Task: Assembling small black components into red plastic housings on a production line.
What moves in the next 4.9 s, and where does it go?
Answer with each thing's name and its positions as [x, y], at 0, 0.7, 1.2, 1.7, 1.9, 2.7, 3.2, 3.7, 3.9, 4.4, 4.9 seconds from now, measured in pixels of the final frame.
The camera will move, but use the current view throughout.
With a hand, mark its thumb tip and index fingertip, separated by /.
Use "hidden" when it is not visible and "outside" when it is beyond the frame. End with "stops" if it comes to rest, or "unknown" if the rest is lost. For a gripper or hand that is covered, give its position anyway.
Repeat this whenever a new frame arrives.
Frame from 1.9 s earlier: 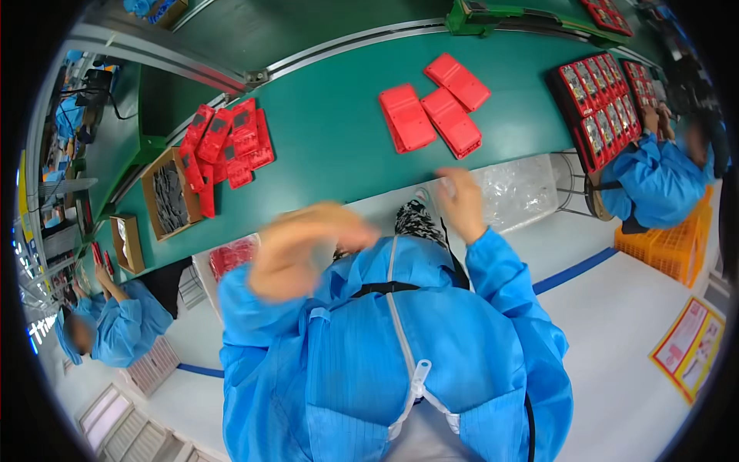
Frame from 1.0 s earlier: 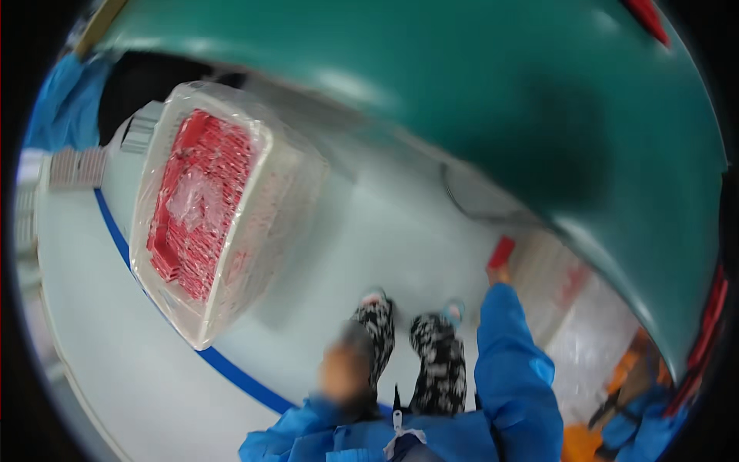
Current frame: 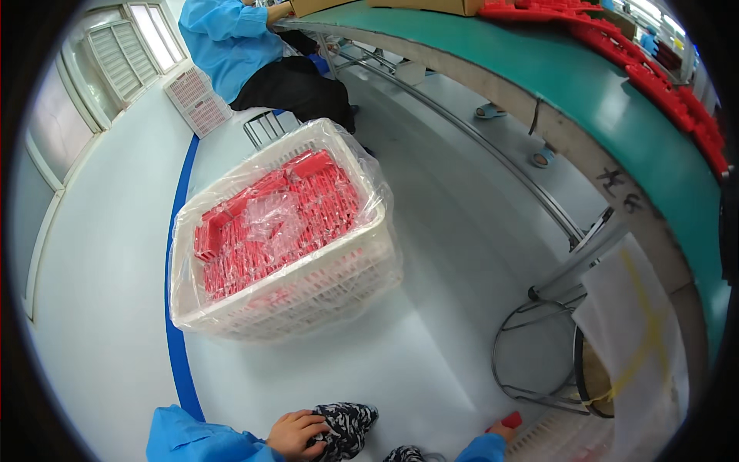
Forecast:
red plastic housing: [512, 420] outside [678, 387] [719, 221] [707, 165] [682, 133] stops
stack of red plastic housings: hidden hidden hidden hidden hidden hidden hidden hidden [640, 10] [615, 5] [615, 5]
red housing with black insert: hidden hidden hidden hidden hidden hidden hidden [626, 39] [620, 32] outside outside

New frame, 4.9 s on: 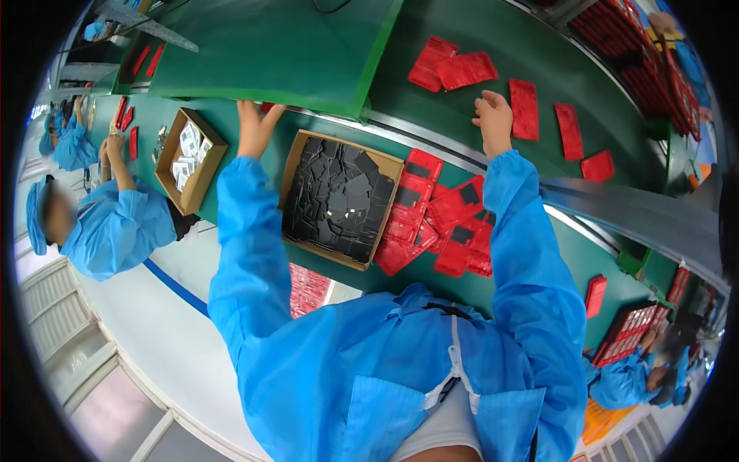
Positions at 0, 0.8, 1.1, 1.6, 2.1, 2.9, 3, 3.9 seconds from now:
red plastic housing: [597, 166] [597, 166] [597, 166] [597, 166] [597, 166] [551, 116] [558, 119] [562, 124]
red plastic housing: [596, 296] [596, 296] [595, 290] [571, 256] [635, 204] [631, 196] [631, 196] [635, 208]
red plastic housing: hidden hidden hidden [523, 233] [602, 187] [583, 149] [576, 157] [580, 137]
left hand: [276, 102]/[261, 88] [459, 269]/[473, 253] [483, 288]/[495, 277] [553, 260]/[550, 254] [623, 193]/[615, 173] [570, 152]/[576, 131] [582, 160]/[585, 136] [487, 302]/[484, 290]
right hand: [477, 99]/[482, 92] [529, 266]/[543, 253] [584, 300]/[605, 298] [563, 265]/[560, 256] [622, 218]/[633, 209] [601, 178]/[611, 173] [608, 177]/[616, 170] [551, 165]/[552, 149]

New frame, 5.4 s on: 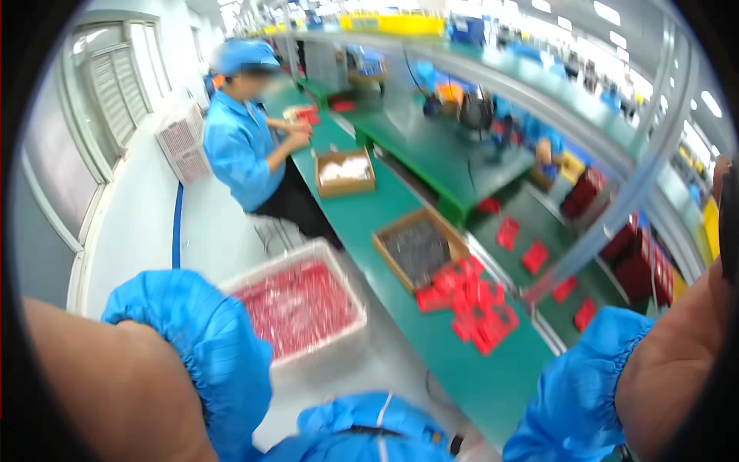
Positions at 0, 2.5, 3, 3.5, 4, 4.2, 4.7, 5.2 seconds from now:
bunch of bagged red housings: hidden [309, 262] [295, 270] [321, 291] [331, 281] [335, 274] [323, 264] [307, 279]
left hand: [157, 279]/[120, 127] [277, 348]/[279, 340] [286, 299]/[287, 294] [265, 278]/[266, 268] [264, 277]/[264, 267] [299, 266]/[298, 258] [308, 254]/[311, 255] [292, 279]/[299, 273]
right hand: [570, 260]/[630, 138] [280, 330]/[277, 330] [292, 267]/[288, 261] [316, 286]/[317, 279] [320, 278]/[325, 276] [327, 269]/[330, 268] [329, 264]/[327, 265] [306, 293]/[306, 280]

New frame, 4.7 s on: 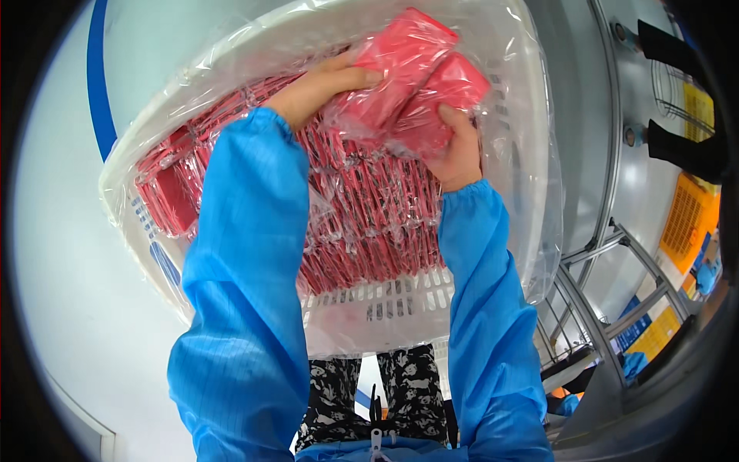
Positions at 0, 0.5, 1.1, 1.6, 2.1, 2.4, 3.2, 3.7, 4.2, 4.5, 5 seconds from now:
bunch of bagged red housings: [413, 90] [394, 318] outside [560, 448] [565, 441] [572, 449] outside hidden hidden hidden hidden
stack of red plastic housings: hidden hidden hidden hidden hidden hidden [544, 459] outside outside stops
stack of red plastic housings: hidden hidden hidden hidden hidden hidden outside [577, 453] outside outside outside
clear plastic bags: hidden hidden hidden hidden hidden hidden outside [574, 443] [582, 452] outside outside
left hand: [376, 72]/[380, 58] [350, 423]/[347, 269] outside outside/[569, 448] [549, 459]/[579, 445] [558, 456]/[572, 453] outside [590, 440]/[596, 432] [599, 449]/[597, 445] outside outside
right hand: [438, 106]/[422, 92] [383, 362]/[392, 338] outside [558, 455]/[563, 442] [543, 451]/[552, 443] [558, 458]/[565, 456] [549, 461]/[550, 455] [547, 441]/[545, 438] [577, 455]/[580, 449] [580, 442]/[579, 437] outside/[575, 460]

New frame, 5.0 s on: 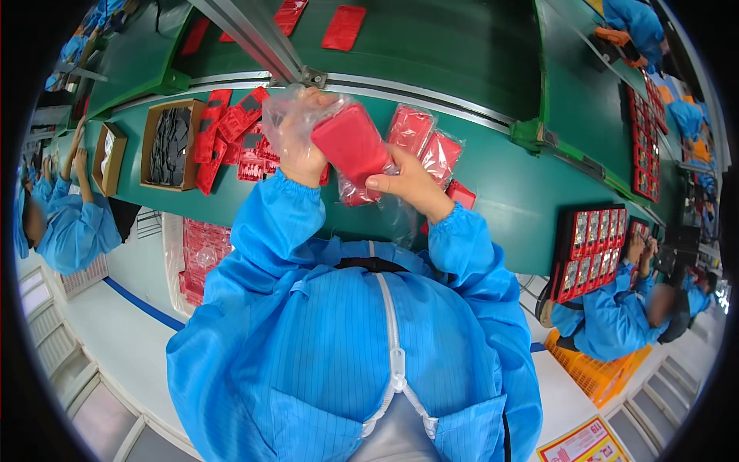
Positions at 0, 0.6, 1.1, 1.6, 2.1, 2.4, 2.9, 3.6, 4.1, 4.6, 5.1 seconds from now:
stack of red plastic housings: [352, 144] [366, 116] stops
stack of red plastic housings: [358, 192] [358, 192] [358, 171] [366, 164] [391, 214] stops
stack of red plastic housings: [408, 133] [408, 133] [408, 133] [408, 133] [410, 141] [410, 140] [405, 163] [391, 155] stops
stack of red plastic housings: [439, 158] [439, 158] [439, 158] [439, 158] [439, 158] [439, 158] [439, 170] [433, 168] [470, 163] hidden hidden
clear plastic bags: [294, 121] [387, 183] [459, 162] [473, 140] [477, 176] [478, 198] [479, 233] [466, 179] [491, 196] [420, 257] [469, 277]
clear plastic bags: hidden hidden [366, 213] [375, 196] [312, 193] [378, 212] [355, 177] [356, 203] [381, 205] [424, 243] [467, 276]
left hand: [328, 113]/[330, 98] [342, 167]/[336, 143] [367, 217]/[349, 185] [355, 184]/[351, 180] [311, 161]/[308, 155] [377, 191]/[374, 165] [349, 145]/[351, 150] [364, 175]/[364, 172] [387, 178]/[389, 172] [455, 210]/[472, 183] [478, 255]/[485, 266]
right hand: [368, 179]/[370, 146] [399, 159]/[393, 164] [468, 140]/[472, 140] [486, 132]/[485, 128] [408, 182]/[417, 171] [399, 180]/[403, 173] [428, 209]/[436, 199] [460, 147]/[463, 146] [498, 165]/[500, 159] [428, 236]/[444, 201] [452, 300]/[474, 287]

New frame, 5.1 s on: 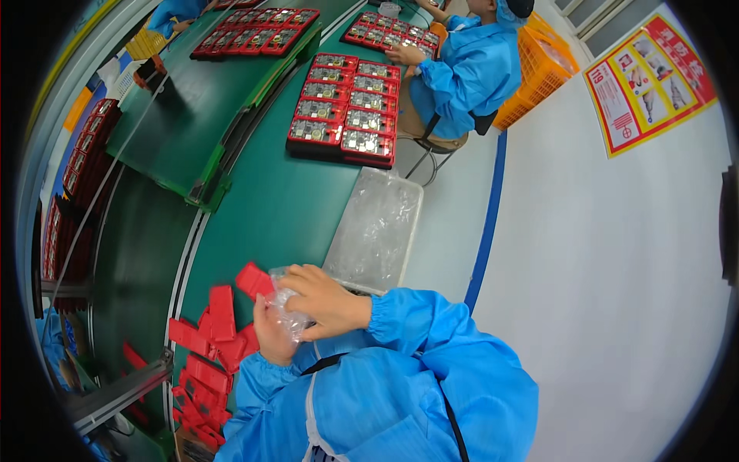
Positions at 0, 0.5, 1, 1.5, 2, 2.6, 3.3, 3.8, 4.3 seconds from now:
stack of red plastic housings: [255, 281] [255, 281] [255, 281] [255, 281] [260, 293] [259, 255] [155, 246] [157, 246] hidden
stack of red plastic housings: [240, 349] [240, 349] [240, 349] [240, 349] [247, 345] [225, 350] stops
stack of red plastic housings: [222, 313] [222, 313] [222, 313] [222, 313] [222, 313] [217, 321] [155, 344] [134, 325] [124, 288]
clear plastic bags: [289, 307] [357, 284] [381, 229] hidden hidden hidden hidden hidden hidden
clear plastic bags: [286, 310] [358, 286] [381, 229] hidden hidden hidden hidden hidden hidden
left hand: [273, 293]/[292, 281] [364, 264]/[370, 257] [368, 268]/[365, 258] [357, 287]/[351, 279] [262, 341]/[232, 352] [242, 342]/[232, 328] [152, 356]/[145, 355] [147, 330]/[134, 327] [137, 292]/[127, 283]
right hand: [304, 330]/[292, 308] [369, 280]/[349, 261] [380, 229]/[383, 223] [372, 234]/[370, 221] [280, 309]/[260, 275] [252, 277]/[245, 241] [156, 256]/[142, 233] [143, 277]/[144, 277] [149, 268]/[144, 258]

